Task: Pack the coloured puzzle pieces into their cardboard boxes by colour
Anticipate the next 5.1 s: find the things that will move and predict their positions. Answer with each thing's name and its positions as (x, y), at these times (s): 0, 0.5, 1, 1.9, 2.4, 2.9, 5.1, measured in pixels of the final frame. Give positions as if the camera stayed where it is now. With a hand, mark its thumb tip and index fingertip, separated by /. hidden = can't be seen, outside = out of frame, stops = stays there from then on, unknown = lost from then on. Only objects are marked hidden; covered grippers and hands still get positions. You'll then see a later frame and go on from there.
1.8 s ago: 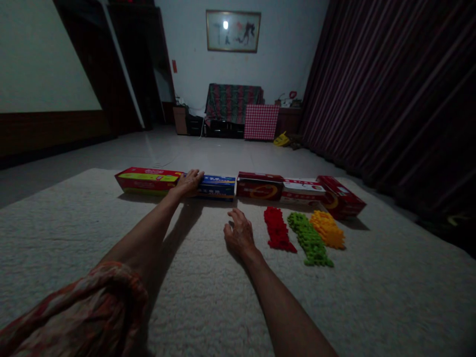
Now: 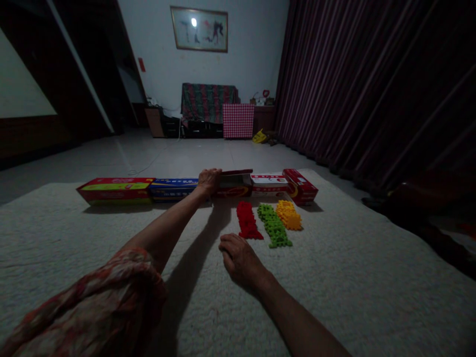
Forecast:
dark red cardboard box with white lining: (232, 183) (229, 179) (206, 216) (189, 271) (195, 266) (194, 270) (191, 253)
left hand: (218, 176)/(221, 175) (215, 168)/(217, 167) (184, 191)/(192, 187) (175, 208)/(177, 210) (166, 215)/(172, 202) (176, 231)/(172, 237) unknown
right hand: (226, 253)/(217, 253) (226, 252)/(218, 253) (244, 261)/(238, 261) (218, 258)/(227, 236) (246, 245)/(241, 233) (240, 251)/(237, 252) (232, 245)/(230, 237)

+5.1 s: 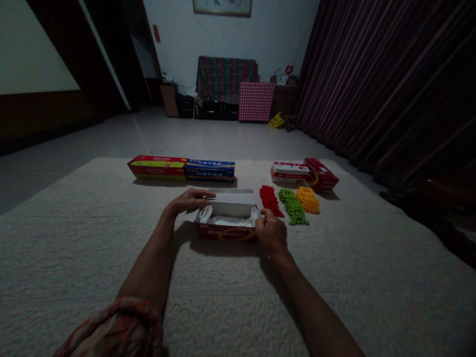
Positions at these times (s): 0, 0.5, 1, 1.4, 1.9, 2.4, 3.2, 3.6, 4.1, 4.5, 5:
red patterned puzzle piece: hidden hidden hidden hidden hidden hidden hidden (274, 205) (273, 206) (262, 191) (231, 221)
right hand: (261, 219)/(257, 213) (259, 220)/(256, 211) (276, 208)/(271, 209) (276, 213)/(270, 203) (276, 212)/(272, 209) (278, 218)/(271, 217) (276, 203)/(272, 200) (277, 202)/(272, 201) (277, 205)/(271, 202) (264, 189)/(263, 186) (239, 218)/(232, 219)

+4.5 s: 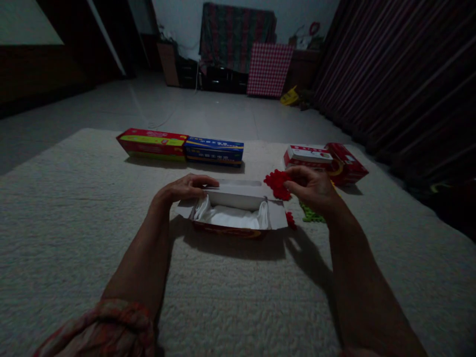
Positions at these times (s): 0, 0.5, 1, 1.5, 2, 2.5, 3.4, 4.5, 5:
red patterned puzzle piece: (280, 182) (238, 216) (243, 217) (242, 216) (240, 219) (245, 219) stops
red open-frame puzzle piece: hidden hidden hidden hidden hidden hidden (285, 190) (218, 217) (217, 217)
right hand: (283, 181)/(281, 177) (247, 213)/(239, 214) (250, 212)/(245, 211) (254, 207)/(247, 213) (243, 215)/(235, 220) (247, 205)/(236, 207) (289, 186)/(286, 187) (224, 210)/(219, 213) (224, 207)/(220, 212)

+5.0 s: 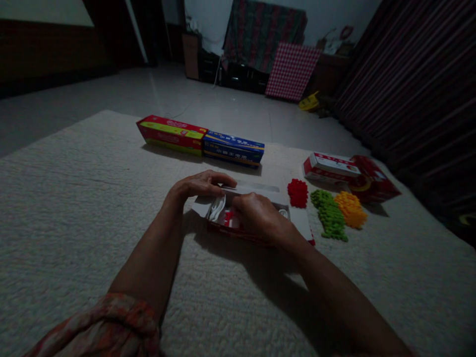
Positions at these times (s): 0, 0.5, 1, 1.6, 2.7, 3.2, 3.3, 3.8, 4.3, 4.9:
red solid puzzle piece: hidden hidden hidden (304, 198) (296, 205) (293, 204) (294, 204) (273, 196) (234, 217) (233, 219)
right hand: (241, 209)/(236, 214) (315, 193)/(308, 191) unknown

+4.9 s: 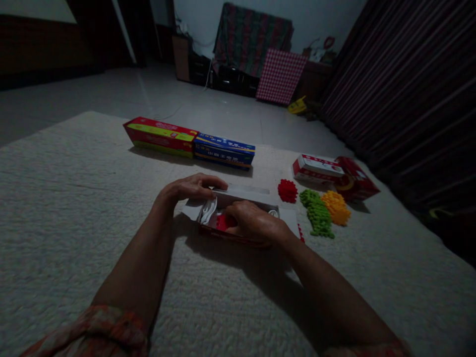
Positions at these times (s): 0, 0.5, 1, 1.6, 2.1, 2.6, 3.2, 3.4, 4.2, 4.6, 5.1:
red lattice puzzle piece: hidden hidden (285, 191) (288, 192) (292, 201) (290, 207) (290, 207) (301, 195) (225, 218) stops
right hand: (227, 230)/(230, 230) (289, 182)/(279, 181) (290, 199)/(281, 178) (291, 196)/(285, 187) (296, 199)/(291, 202) (289, 213)/(286, 206) (290, 213)/(291, 210) (295, 205)/(297, 197) (227, 221)/(229, 212) (287, 183)/(282, 181) (289, 199)/(283, 181)

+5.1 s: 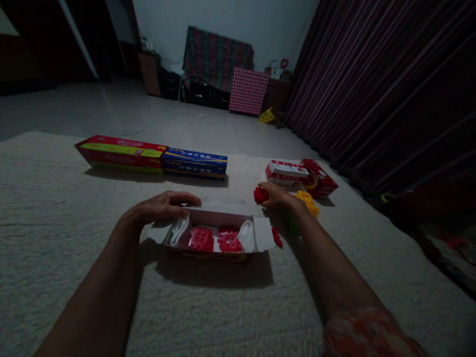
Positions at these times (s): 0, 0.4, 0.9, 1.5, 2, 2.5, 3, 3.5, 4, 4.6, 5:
red window puzzle piece: (261, 193) (261, 194) (267, 187) (205, 225) (200, 236) stops
red window puzzle piece: hidden hidden hidden (252, 198) (257, 196) (261, 195) (260, 192) (223, 232) (223, 239) (223, 241) (225, 243)
right hand: (265, 204)/(257, 187) (262, 201)/(259, 191) (264, 195)/(264, 184) (207, 239)/(202, 220) (223, 216)/(218, 204) (265, 201)/(258, 188) (259, 197)/(256, 183) (225, 244)/(217, 227) (237, 230)/(230, 229) (239, 241)/(236, 250) (236, 239)/(229, 246)

